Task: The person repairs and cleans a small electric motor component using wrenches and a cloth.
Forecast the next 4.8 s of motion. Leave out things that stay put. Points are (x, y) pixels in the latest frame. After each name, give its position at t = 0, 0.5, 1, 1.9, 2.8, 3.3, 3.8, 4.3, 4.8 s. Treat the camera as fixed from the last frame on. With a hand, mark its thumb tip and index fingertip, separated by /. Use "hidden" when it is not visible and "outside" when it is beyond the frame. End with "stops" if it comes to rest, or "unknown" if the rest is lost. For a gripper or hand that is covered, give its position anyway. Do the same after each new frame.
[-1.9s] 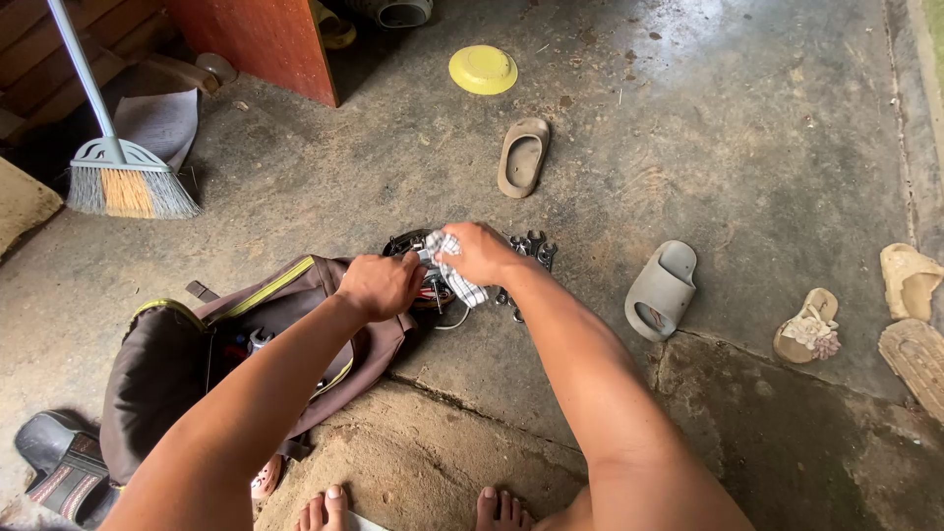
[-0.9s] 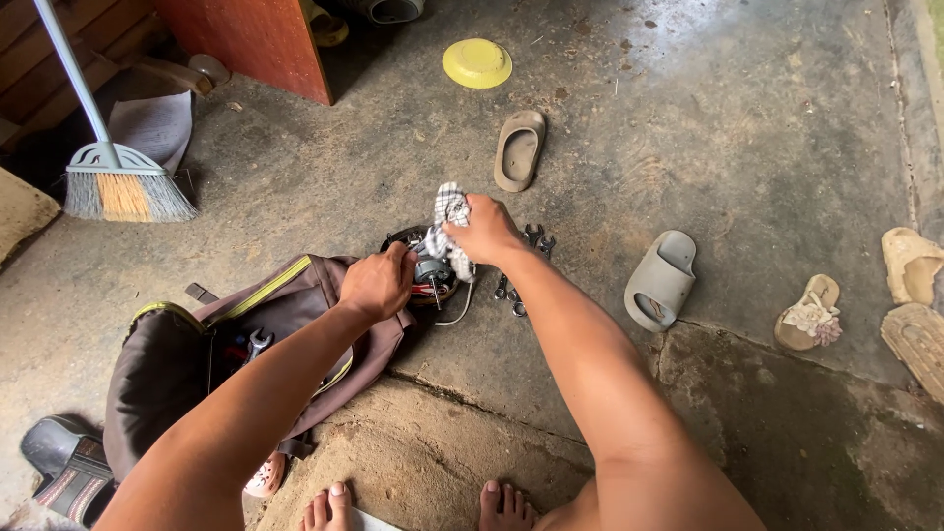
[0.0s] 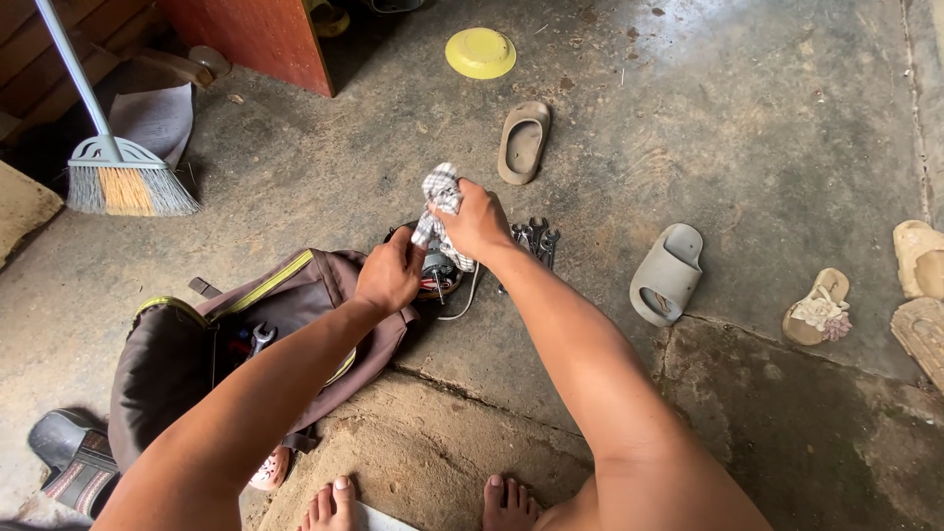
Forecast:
white checkered cloth: (441, 211) (441, 218) (478, 231) (417, 224) (433, 236) (430, 219) (405, 233) (445, 267) (418, 243)
steel combination wrench: (415, 246) (416, 243) (404, 245) (400, 207) (398, 243) (391, 231) (385, 217) (400, 237) (396, 219)
left hand: (423, 245)/(414, 246) (418, 249)/(412, 239) (413, 238)/(408, 239) (399, 210)/(393, 213) (376, 249)/(368, 248) (360, 237)/(356, 244) (383, 225)/(386, 223) (372, 220)/(377, 220) (384, 217)/(387, 218)
right hand: (431, 206)/(448, 199) (425, 223)/(441, 202) (466, 206)/(498, 192) (426, 248)/(431, 218) (459, 240)/(444, 220) (454, 224)/(445, 208) (406, 249)/(416, 233) (434, 272)/(444, 244) (407, 241)/(414, 224)

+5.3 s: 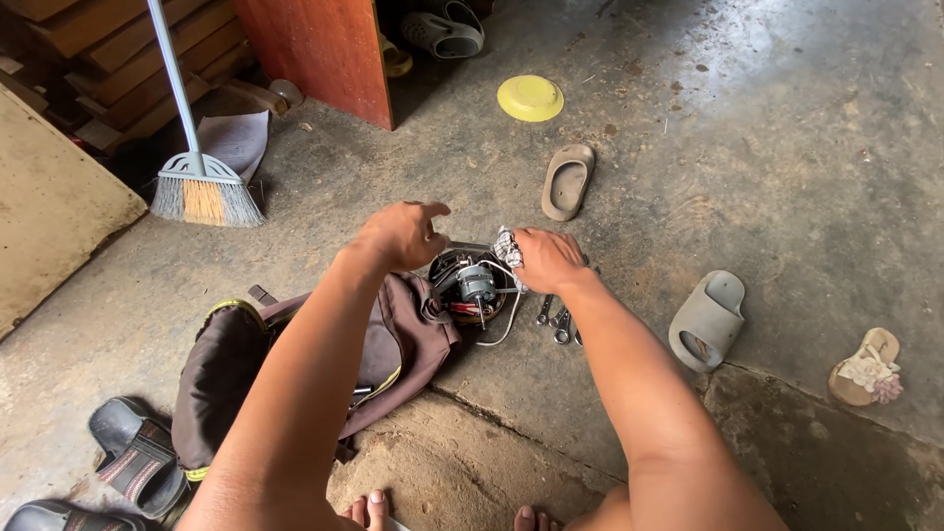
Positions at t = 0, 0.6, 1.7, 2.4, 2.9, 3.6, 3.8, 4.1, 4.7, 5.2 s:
white checkered cloth: (507, 249) (506, 252) (509, 252) (489, 255) (514, 258) (512, 255) (514, 263) (516, 272) (498, 252) (496, 260)
steel combination wrench: (469, 246) (467, 246) (477, 251) (472, 256) (484, 259) (483, 254) (478, 263) (485, 262) (470, 246) (471, 250)
left hand: (443, 243)/(445, 218) (442, 239)/(432, 245) (460, 245)/(449, 261) (461, 253)/(458, 258) (461, 255)/(455, 261) (467, 244)/(447, 270) (457, 274)/(445, 266) (464, 264)/(460, 251) (459, 251)/(449, 238) (457, 252)/(462, 246)
right hand: (520, 267)/(519, 241) (498, 266)/(521, 259) (525, 263)/(523, 251) (497, 262)/(497, 251) (525, 273)/(526, 255) (526, 272)/(526, 252) (522, 279)/(526, 261) (512, 282)/(525, 266) (506, 272)/(508, 254) (503, 278)/(506, 258)

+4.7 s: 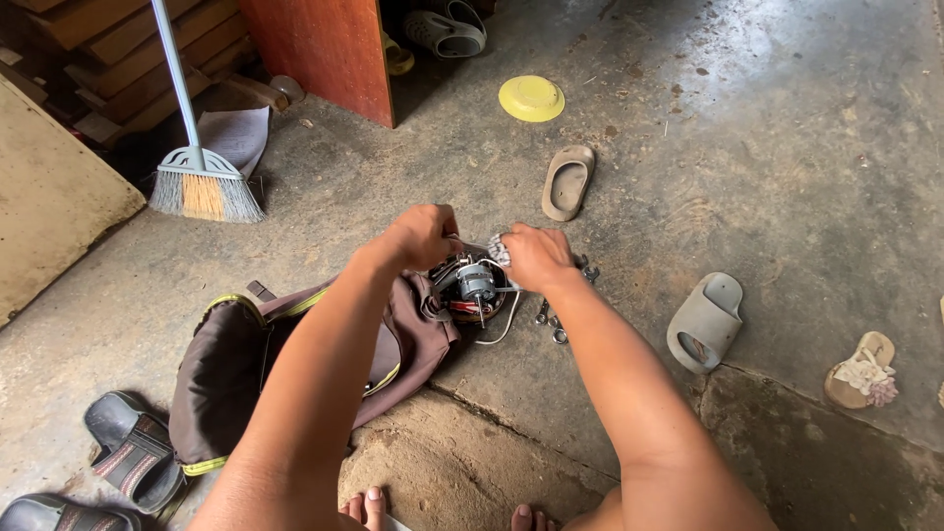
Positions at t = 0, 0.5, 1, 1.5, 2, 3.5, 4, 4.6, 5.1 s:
white checkered cloth: (499, 251) (496, 259) (489, 260) (478, 260) (496, 250) (499, 262) (477, 255) (518, 249) (516, 259)
left hand: (460, 249)/(450, 236) (458, 250)/(463, 244) (479, 262)/(476, 247) (464, 250)/(451, 267) (443, 235)/(434, 249) (444, 242)/(439, 247) (465, 242)/(456, 266) (461, 236)/(455, 249) (462, 235)/(456, 246)
right hand: (506, 271)/(508, 254) (503, 277)/(506, 257) (488, 271)/(501, 259) (489, 275)/(492, 258) (512, 265)/(512, 251) (504, 277)/(512, 265) (491, 263)/(489, 242) (528, 270)/(527, 239) (507, 271)/(527, 253)

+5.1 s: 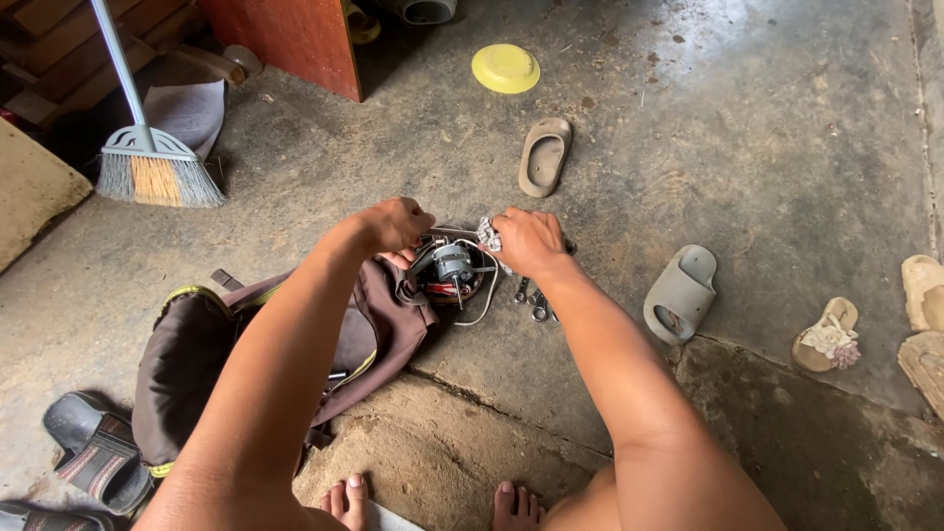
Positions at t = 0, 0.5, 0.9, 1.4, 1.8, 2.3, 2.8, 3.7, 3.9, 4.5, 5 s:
white checkered cloth: (490, 237) (474, 253) (445, 240) (442, 236) (445, 230) (447, 240) (515, 232) (453, 223) (455, 222) (453, 258) (501, 236)
steel combination wrench: (454, 230) (443, 246) (428, 239) (422, 222) (428, 218) (430, 219) (424, 211) (415, 198) (405, 197) (429, 228) (433, 219)
left hand: (432, 215)/(427, 226) (431, 256)/(424, 249) (424, 253)/(417, 250) (422, 221)/(414, 226) (422, 213)/(416, 219) (433, 214)/(415, 223) (433, 236)/(427, 237) (424, 200)/(414, 200) (415, 198)/(406, 198) (428, 238)/(421, 236) (418, 244)/(418, 238)
right hand: (481, 250)/(501, 231) (463, 266)/(484, 244) (427, 251)/(444, 229) (431, 229)/(445, 198) (438, 213)/(443, 193) (441, 221)/(445, 208) (457, 240)/(454, 226) (457, 195)/(467, 181) (456, 197)/(469, 183) (444, 240)/(447, 224) (446, 243)/(446, 236)

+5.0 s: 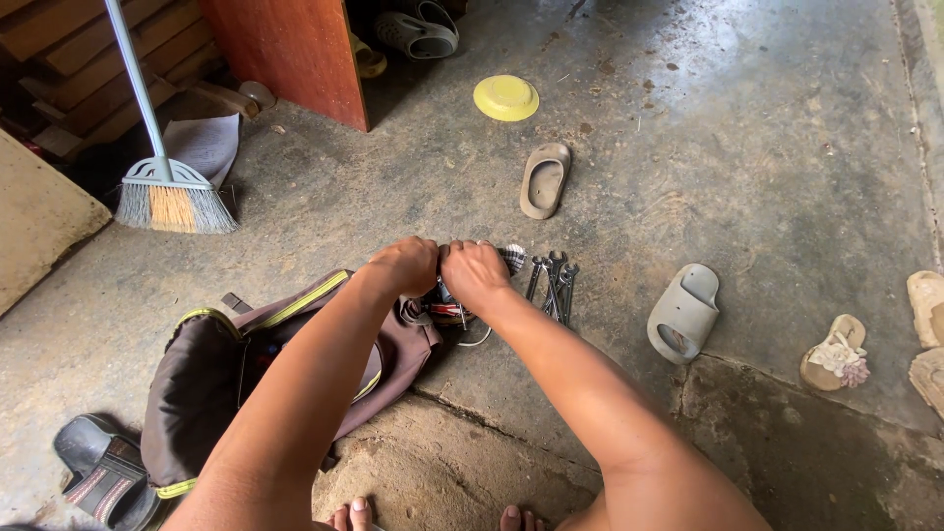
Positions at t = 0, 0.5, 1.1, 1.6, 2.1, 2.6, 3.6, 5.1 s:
white checkered cloth: (509, 260) (462, 248) (500, 238) (478, 297) (490, 286) (565, 277) (541, 336) (551, 336)
steel combination wrench: (443, 244) (447, 235) (441, 236) (424, 220) (437, 213) (543, 218) (537, 282) hidden
steel combination wrench: hidden hidden hidden hidden hidden hidden (279, 337) (300, 344)
left hand: (428, 267)/(428, 261) (449, 238)/(447, 238) (447, 232)/(444, 234) (412, 194)/(411, 203) (419, 188)/(421, 198) (413, 236)/(411, 234) (281, 371)/(282, 374) (303, 369)/(294, 371)
right hand: (455, 266)/(455, 260) (466, 223)/(471, 229) (505, 208)/(506, 209) (460, 278)/(456, 265) (467, 255)/(475, 250) (557, 243)/(559, 247) (536, 306)/(536, 319) (532, 306)/(549, 292)

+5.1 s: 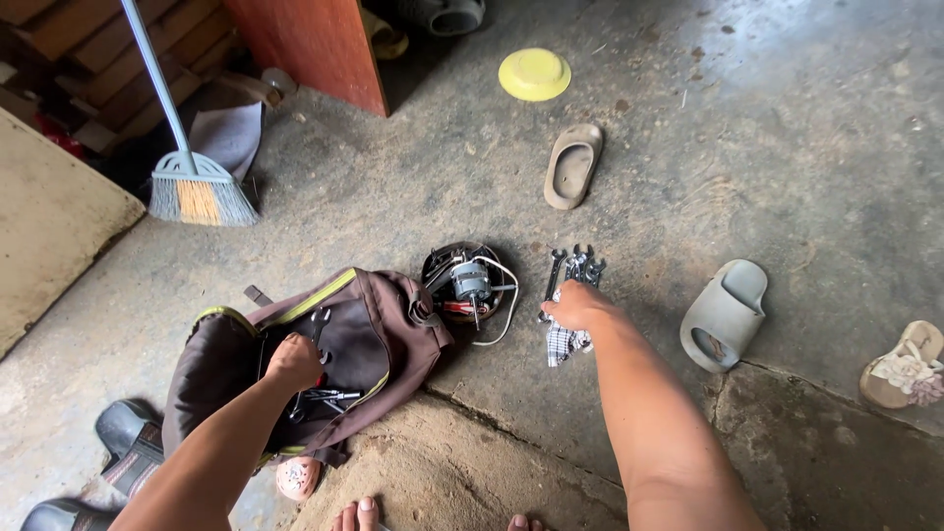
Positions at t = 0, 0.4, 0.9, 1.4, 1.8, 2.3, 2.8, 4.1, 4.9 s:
white checkered cloth: (565, 336) (570, 327) (479, 186) (487, 211) (490, 226) (511, 236) (512, 250) (498, 281) (489, 241)
steel combination wrench: (314, 333) (345, 284) (465, 219) (462, 222) (449, 231) (419, 251) (473, 237) (457, 248) (448, 234)
left hand: (316, 359)/(309, 359) (348, 272)/(331, 253) (467, 215)/(474, 193) (461, 225)/(461, 215) (450, 230)/(449, 225) (468, 241)/(470, 231) (474, 251)/(476, 242) (464, 252)/(467, 244) (444, 240)/(441, 237)
right hand: (544, 304)/(565, 288) (551, 300)/(570, 281) (494, 176)/(492, 165) (498, 187)/(499, 195) (494, 208)/(494, 202) (516, 210)/(528, 216) (512, 230)/(542, 212) (502, 264)/(491, 241) (505, 229)/(515, 206)

